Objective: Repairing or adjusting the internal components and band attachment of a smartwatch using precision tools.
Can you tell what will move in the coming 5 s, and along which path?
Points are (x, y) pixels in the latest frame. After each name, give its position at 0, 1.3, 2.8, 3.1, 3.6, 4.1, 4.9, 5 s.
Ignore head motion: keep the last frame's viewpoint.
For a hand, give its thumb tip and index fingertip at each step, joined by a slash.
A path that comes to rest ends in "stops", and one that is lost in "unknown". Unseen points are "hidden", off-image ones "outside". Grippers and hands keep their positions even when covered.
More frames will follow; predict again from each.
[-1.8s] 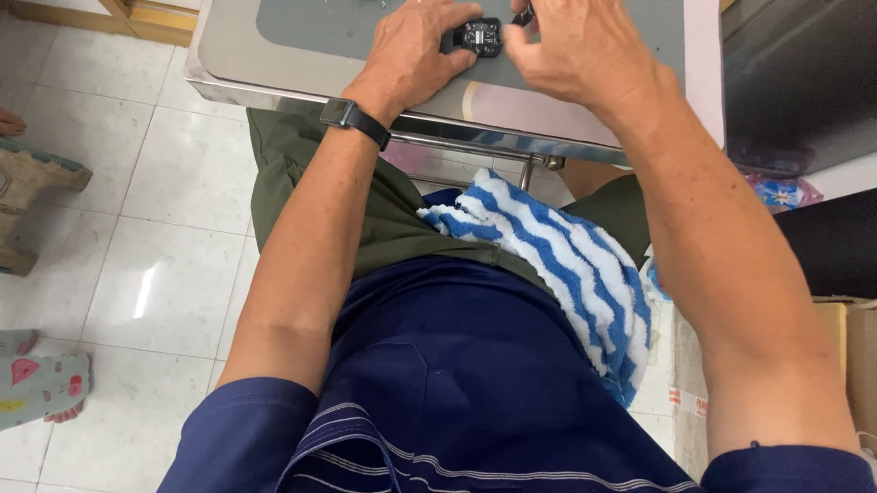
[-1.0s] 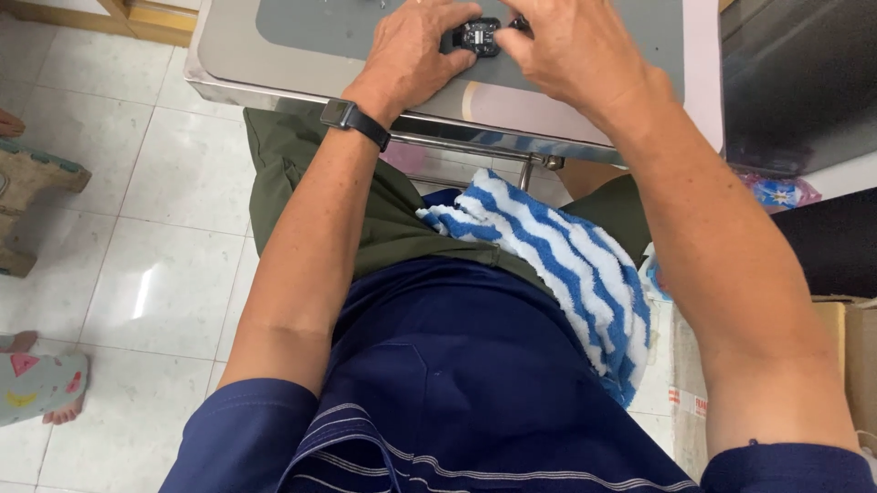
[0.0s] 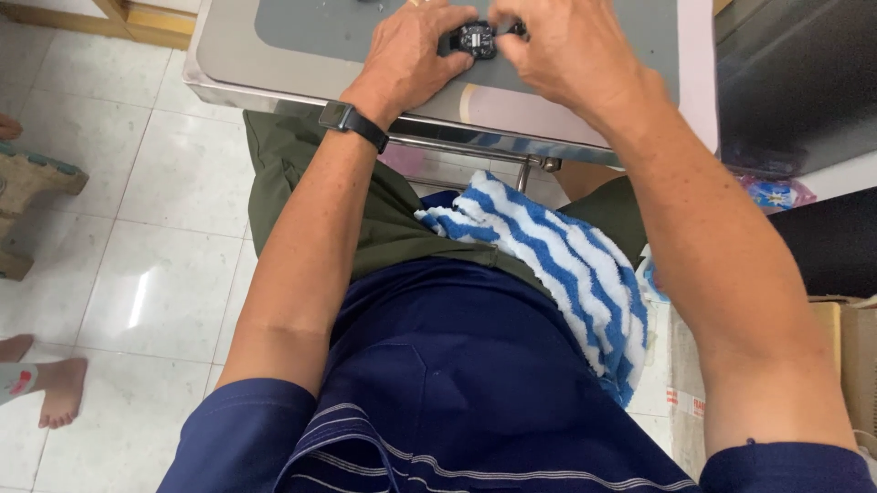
right hand: (507, 31)/(506, 22) (515, 29)/(486, 0) (493, 21)/outside (494, 17)/(509, 19) (515, 23)/outside (508, 10)/outside (513, 25)/outside (522, 30)/outside

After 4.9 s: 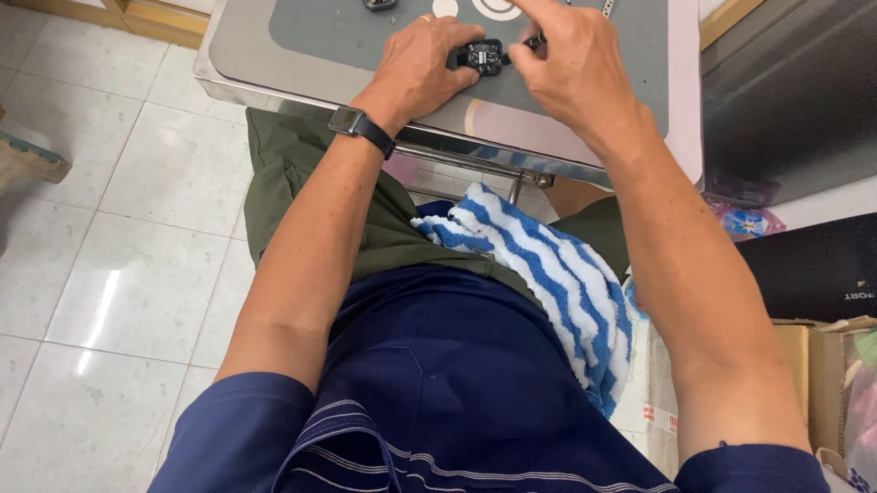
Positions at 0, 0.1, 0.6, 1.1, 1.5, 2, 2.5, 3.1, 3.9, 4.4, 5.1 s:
black precision screwdriver: (530, 44) (527, 46) (531, 44) (533, 43) (519, 45) (529, 41) (527, 42) (530, 44) (522, 45) (535, 39) (549, 45)
right hand: (523, 44)/(510, 18) (532, 49)/(498, 7) (514, 36)/(498, 3) (517, 35)/(511, 13) (519, 45)/(487, 2) (517, 35)/(494, 5) (520, 42)/(501, 2) (525, 38)/outside (522, 45)/outside (521, 31)/(507, 0) (532, 38)/(545, 44)

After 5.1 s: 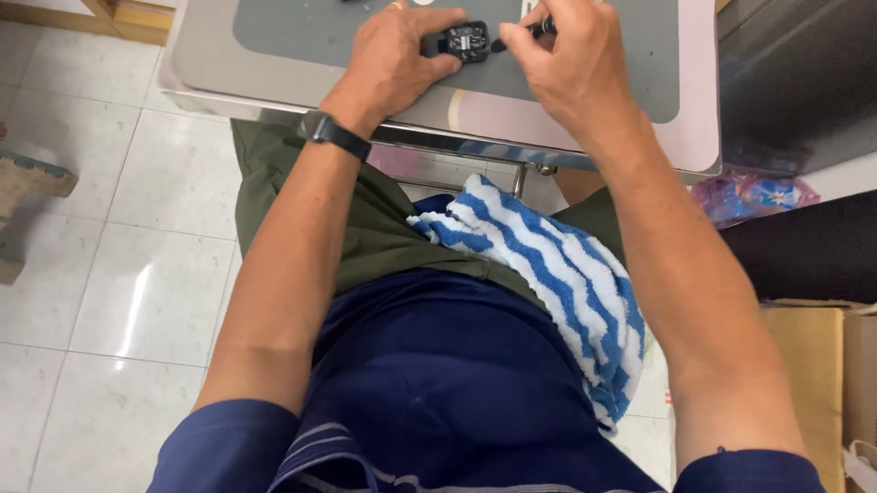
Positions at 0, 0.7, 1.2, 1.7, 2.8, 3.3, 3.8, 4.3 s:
black precision screwdriver: (532, 32) (528, 49) (513, 42) (500, 32) (507, 32) (505, 39) (497, 41) (507, 39)
right hand: (512, 24)/(527, 31) (515, 47)/outside (505, 38)/(496, 9) (481, 33)/(470, 15) (493, 25)/outside (487, 35)/(465, 3) (494, 39)/outside (488, 27)/(470, 6)

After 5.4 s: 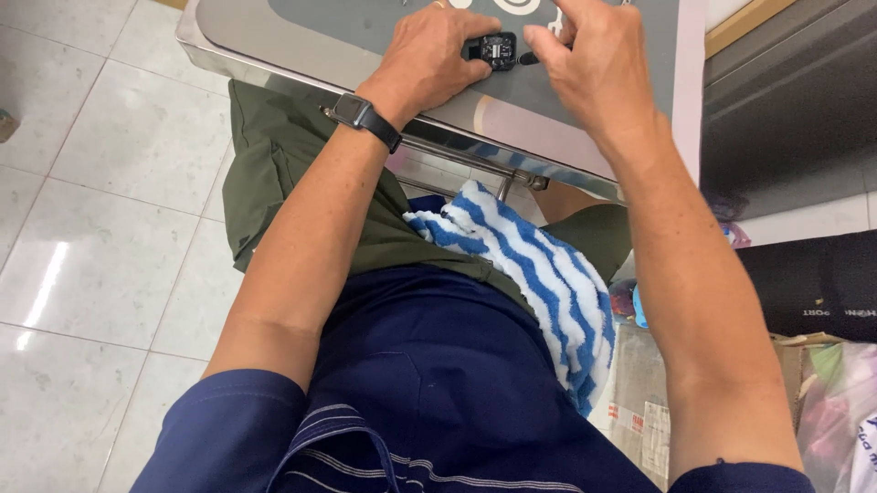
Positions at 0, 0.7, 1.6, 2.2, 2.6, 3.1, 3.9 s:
black precision screwdriver: (551, 51) (544, 47) (547, 45) (578, 49) (581, 74) stops
right hand: (534, 30)/(549, 22) (529, 38)/(551, 51) (537, 24)/(547, 23) (587, 29)/outside (599, 60)/(647, 24) (580, 65)/(610, 29) (576, 66)/(601, 35)

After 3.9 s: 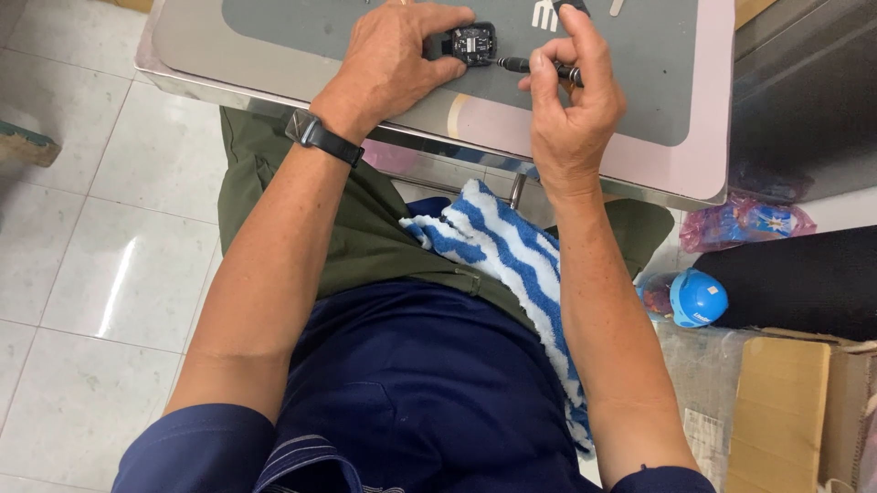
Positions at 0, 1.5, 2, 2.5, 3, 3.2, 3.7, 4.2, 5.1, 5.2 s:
black precision screwdriver: (545, 68) (509, 39) (511, 45) (499, 42) (513, 45) (509, 47) (502, 46) (507, 49) (505, 49) (499, 48)
right hand: (544, 56)/(565, 17) (494, 33)/outside (487, 27)/(481, 14) (501, 39)/outside (494, 27)/(485, 5) (498, 39)/(483, 5) (492, 38)/outside (485, 36)/outside (487, 32)/(473, 6) (492, 34)/outside

